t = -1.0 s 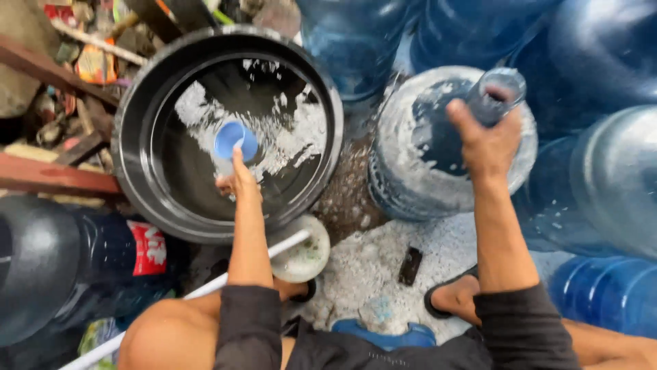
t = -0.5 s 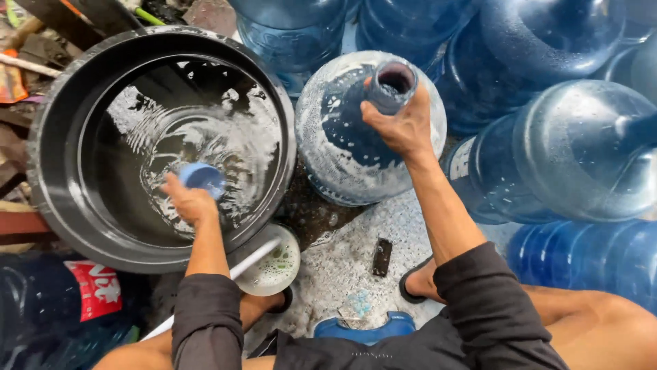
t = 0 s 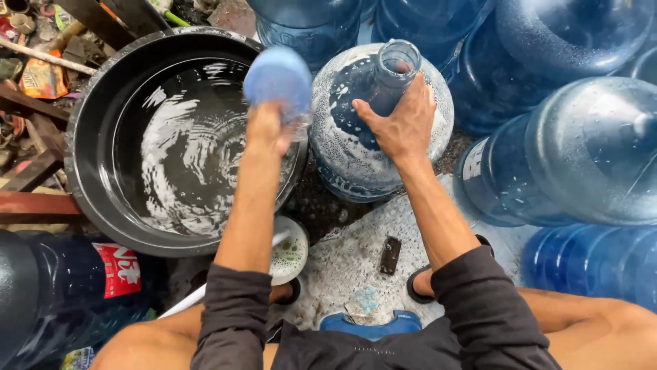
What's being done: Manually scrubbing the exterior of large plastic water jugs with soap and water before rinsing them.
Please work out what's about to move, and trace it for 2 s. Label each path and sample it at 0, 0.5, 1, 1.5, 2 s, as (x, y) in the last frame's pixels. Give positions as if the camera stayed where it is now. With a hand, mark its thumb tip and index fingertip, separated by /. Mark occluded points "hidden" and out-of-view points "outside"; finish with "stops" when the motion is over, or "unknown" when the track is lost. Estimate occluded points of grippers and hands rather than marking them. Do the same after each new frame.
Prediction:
small blue plastic cup: (278, 82) (409, 11) (236, 184) (334, 28) (368, 17)
left hand: (284, 103)/(272, 96) (362, 18)/(359, 16) (225, 188)/(214, 190) (344, 65)/(318, 33) (328, 48)/(304, 8)
right hand: (356, 102)/(413, 72) (358, 107)/(402, 72) (438, 165)/(437, 151) (369, 77)/(393, 60) (379, 53)/(448, 9)

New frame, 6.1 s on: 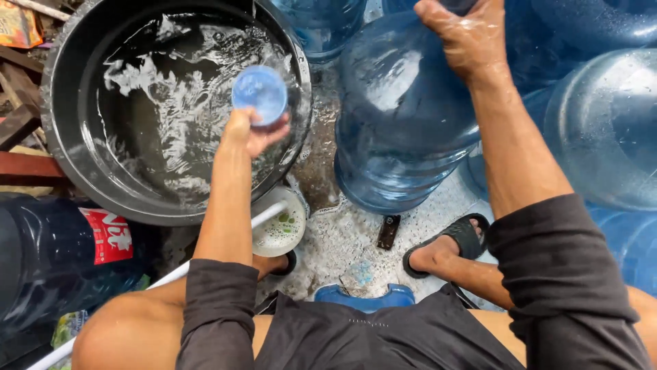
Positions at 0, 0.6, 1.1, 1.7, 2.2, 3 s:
small blue plastic cup: (260, 96) (275, 64) (302, 7) (217, 163) stops
large blue water jug: (411, 108) (382, 114) (388, 113) (437, 98) (441, 87) (434, 84)
long white-handled brush: (172, 275) (172, 275) (172, 275) (172, 275) (166, 277) (120, 266)
left hand: (260, 113)/(262, 101) outside outside (179, 161)/(182, 162) (183, 272)/(176, 244) (195, 232)/(180, 251)
right hand: (421, 1)/outside (339, 35)/outside (347, 31)/outside outside outside outside/(601, 13)

